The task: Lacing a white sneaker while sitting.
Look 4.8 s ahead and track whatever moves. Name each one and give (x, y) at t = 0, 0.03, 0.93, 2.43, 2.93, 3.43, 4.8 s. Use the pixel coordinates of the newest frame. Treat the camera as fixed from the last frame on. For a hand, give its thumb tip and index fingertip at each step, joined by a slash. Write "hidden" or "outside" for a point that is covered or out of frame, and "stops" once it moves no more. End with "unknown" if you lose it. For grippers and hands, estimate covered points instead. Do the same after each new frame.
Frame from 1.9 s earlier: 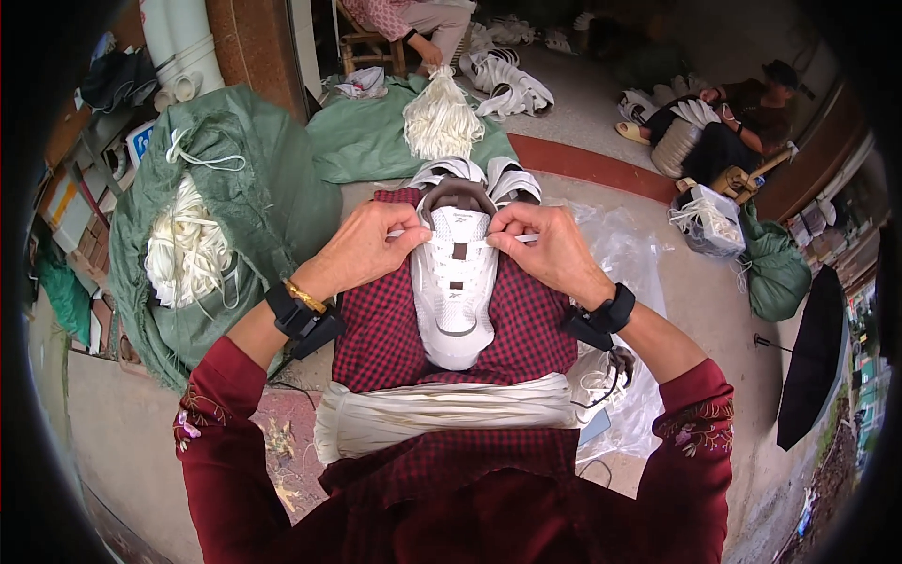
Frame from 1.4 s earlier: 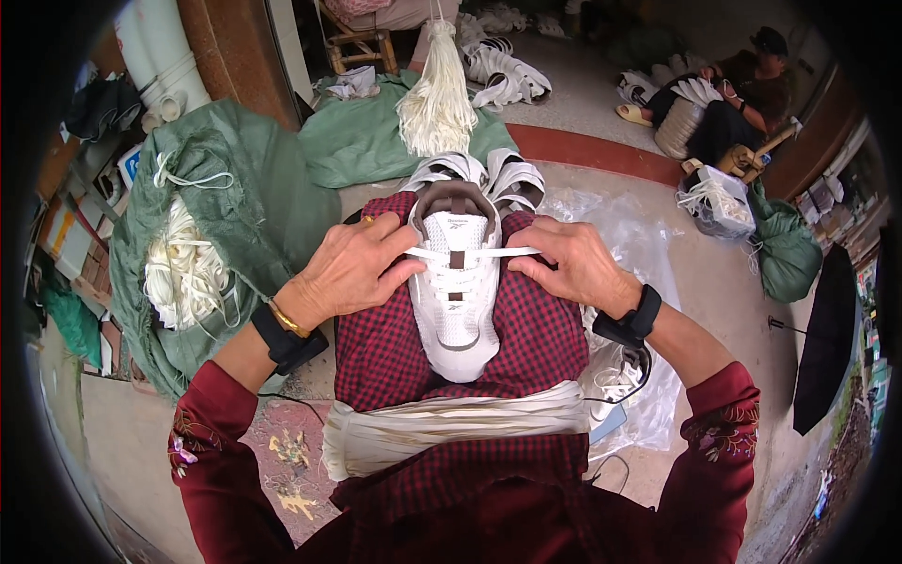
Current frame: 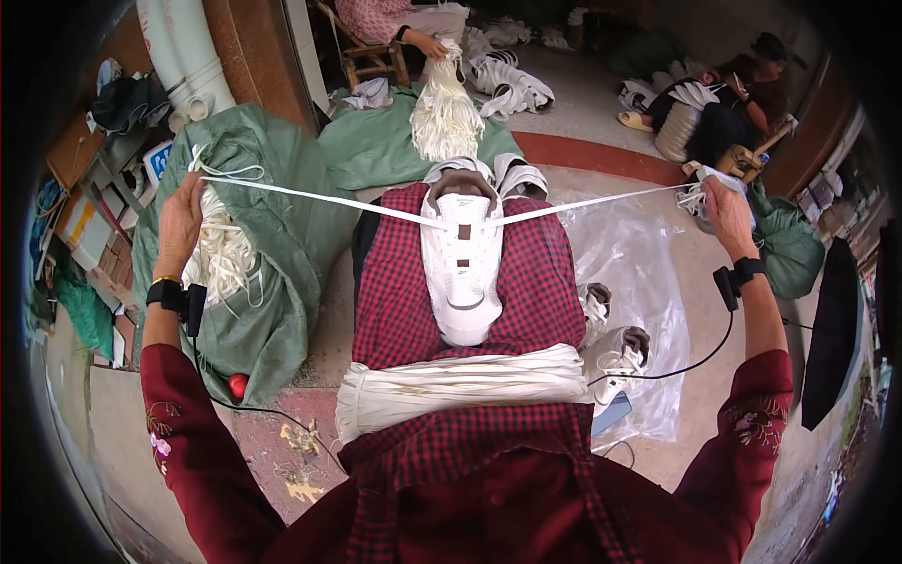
white shoelace: (464, 234) (463, 234) (464, 232) (456, 245) (460, 244) (436, 237) (427, 229)
left hand: (199, 180)/(198, 176) (198, 180)/(198, 177) (190, 184)/(191, 178) (440, 233)/(436, 223) (432, 247)/(428, 240) (415, 206)/(431, 195) (360, 154)/(361, 177)
right hand: (705, 186)/(706, 185) (707, 187)/(708, 185) (695, 187)/(696, 188) (482, 231)/(472, 211) (484, 236)/(471, 211) (479, 241)/(463, 219) (469, 231)/(467, 224)

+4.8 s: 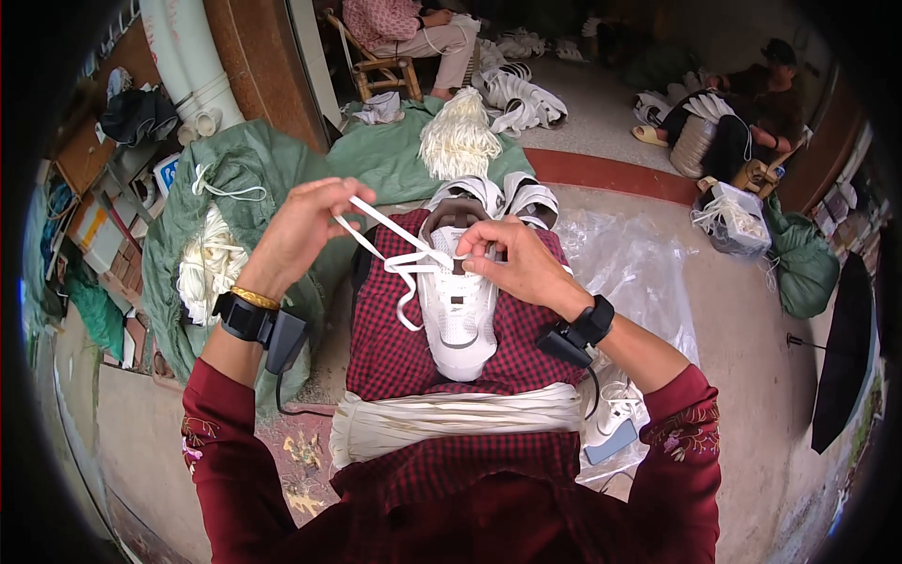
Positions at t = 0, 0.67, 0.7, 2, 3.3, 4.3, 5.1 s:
white shoelace: (423, 261) (466, 269) (467, 268) (451, 279) (457, 272) stops
left hand: (352, 183)/(354, 207) (304, 193)/(285, 216) (307, 196)/(288, 218) (435, 257)/(426, 228) (413, 278)/(405, 263) (202, 280)/(203, 276) (248, 256)/(253, 231)
right hand: (468, 262)/(466, 254) (597, 234)/(596, 235) (604, 233)/(603, 235) (476, 261)/(494, 269) (489, 269)/(500, 261) (698, 282)/(701, 280) (621, 243)/(617, 231)

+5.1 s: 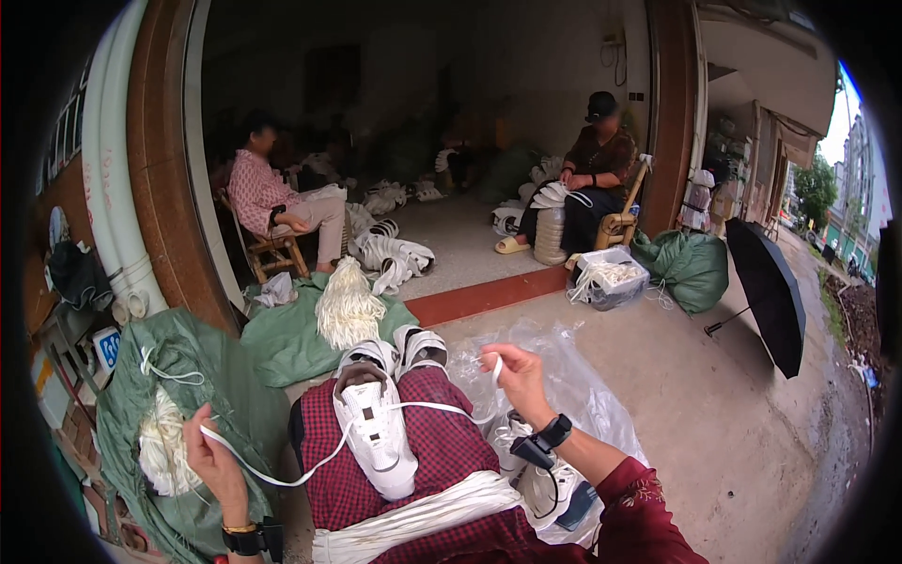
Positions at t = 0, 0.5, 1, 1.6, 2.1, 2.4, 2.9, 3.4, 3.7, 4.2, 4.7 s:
white shoelace: (369, 417) (365, 424) (373, 422) (376, 417) (377, 420) (377, 417) (371, 420) (357, 427) (359, 428) (398, 410) (373, 413)
left hand: (207, 429)/(207, 409) (319, 406)/(322, 398) (334, 416)/(336, 407) (338, 413)/(338, 406) (345, 418)/(344, 411) (346, 412)/(345, 406) (342, 417)/(346, 401) (345, 421)/(335, 407) (351, 429)/(340, 411) (342, 411)/(343, 403) (323, 427)/(324, 410)
right hand: (487, 357)/(481, 350) (392, 389)/(389, 386) (407, 402)/(403, 393) (404, 395)/(405, 384) (399, 404)/(393, 393) (397, 401)/(388, 387) (400, 401)/(386, 394) (357, 410)/(353, 396) (360, 406)/(358, 400) (503, 354)/(487, 345) (378, 385)/(384, 383)

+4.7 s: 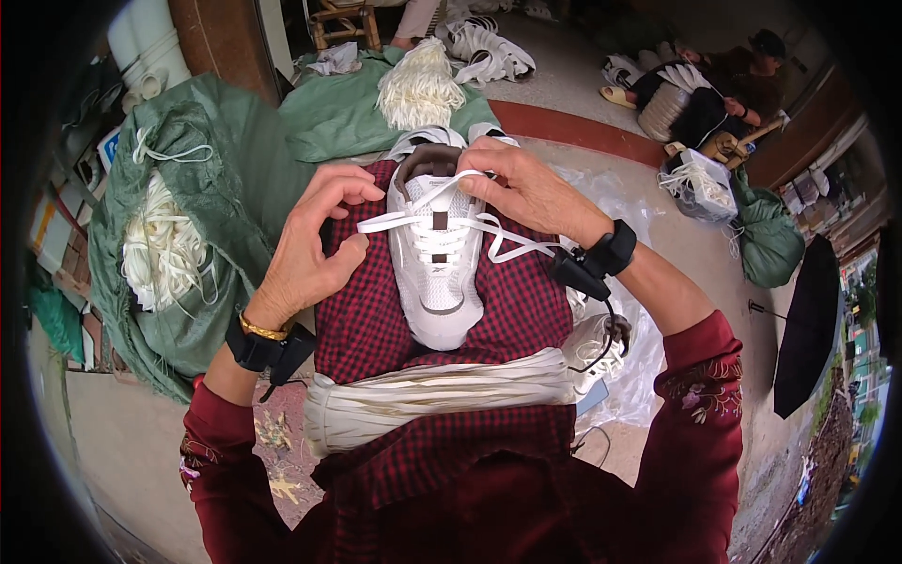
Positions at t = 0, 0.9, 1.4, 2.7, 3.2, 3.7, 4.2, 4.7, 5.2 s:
white shoelace: (444, 223) (461, 230) (459, 233) (424, 223) (419, 231) (436, 215) stops
left hand: (364, 229)/(372, 204) (451, 197)/(449, 189) (438, 206)/(434, 202) (356, 208)/(374, 180) (356, 224)/(370, 198) (374, 203)/(374, 187) (356, 212)/(345, 200) (341, 206)/(346, 196) (233, 202)/(234, 196)
right hand: (465, 186)/(468, 184) (474, 231)/(473, 207) (475, 230)/(476, 214) (473, 248)/(475, 241) (475, 209)/(479, 205) (515, 217)/(497, 180) (509, 209)/(504, 197) (522, 194)/(513, 180) (615, 187)/(611, 175)

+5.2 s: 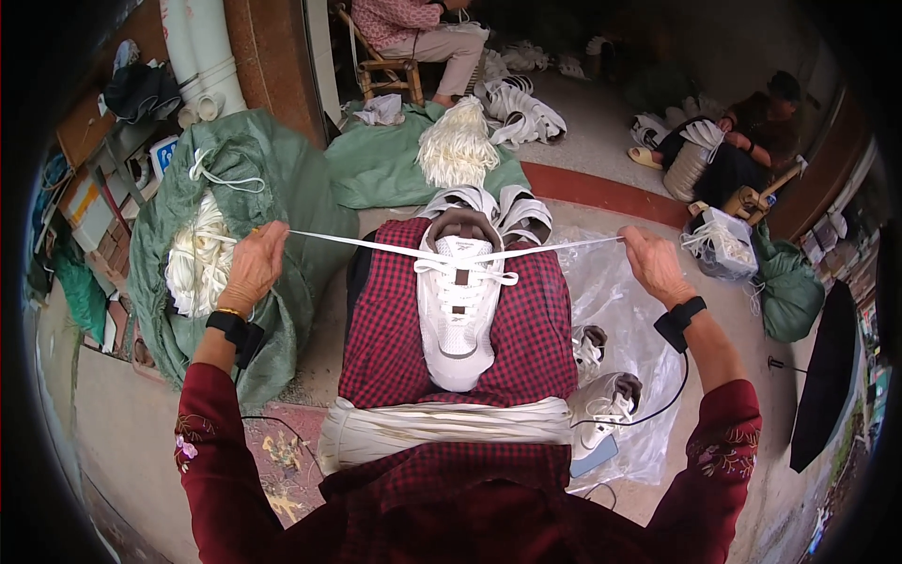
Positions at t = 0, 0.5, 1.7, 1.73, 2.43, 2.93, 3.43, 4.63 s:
white shoelace: (461, 266) (464, 269) (483, 282) (486, 280) (464, 267) (461, 274) (449, 280) (460, 268)
left hand: (282, 235)/(284, 231) (368, 216)/(382, 202) (474, 258)/(484, 256) (474, 260)/(484, 257) (386, 220)/(385, 219) (405, 255)/(409, 243) (426, 261)/(427, 256) (408, 228)/(409, 229)
right hand: (629, 249)/(625, 237) (609, 231)/(607, 222) (501, 266)/(504, 263) (501, 267)/(504, 262) (510, 248)/(498, 260) (554, 250)/(536, 233) (458, 249)/(452, 237) (492, 231)/(491, 226)

